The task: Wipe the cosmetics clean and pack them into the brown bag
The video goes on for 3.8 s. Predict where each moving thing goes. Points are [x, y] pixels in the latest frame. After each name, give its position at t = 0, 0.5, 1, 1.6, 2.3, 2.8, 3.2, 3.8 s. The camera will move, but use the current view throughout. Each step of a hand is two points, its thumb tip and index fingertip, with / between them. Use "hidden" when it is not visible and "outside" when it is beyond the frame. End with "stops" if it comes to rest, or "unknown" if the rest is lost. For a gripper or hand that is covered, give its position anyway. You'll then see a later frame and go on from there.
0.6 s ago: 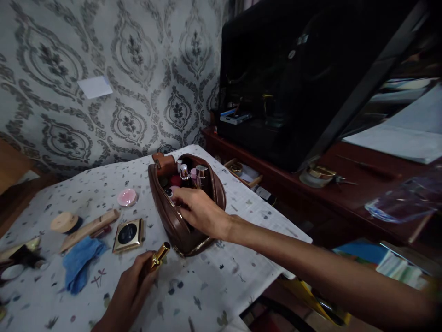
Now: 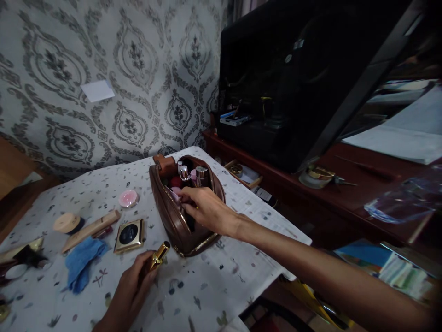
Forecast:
gold lipstick tube: [158, 257] [158, 256] [157, 256] [157, 255] [158, 255] [165, 267] [165, 270] [163, 267]
left hand: [156, 267]/[157, 256] [156, 267]/[158, 257] [156, 266]/[156, 255] [156, 266]/[156, 254] [155, 265]/[156, 254] [154, 280]/[157, 259] [153, 279]/[163, 269] [155, 274]/[159, 260]
right hand: [186, 205]/[174, 202] [185, 199]/[184, 199] [184, 188]/[182, 194] [177, 195]/[177, 198] [183, 194]/[175, 196] [173, 265]/[170, 247] [179, 261]/[168, 263] [175, 265]/[167, 265]

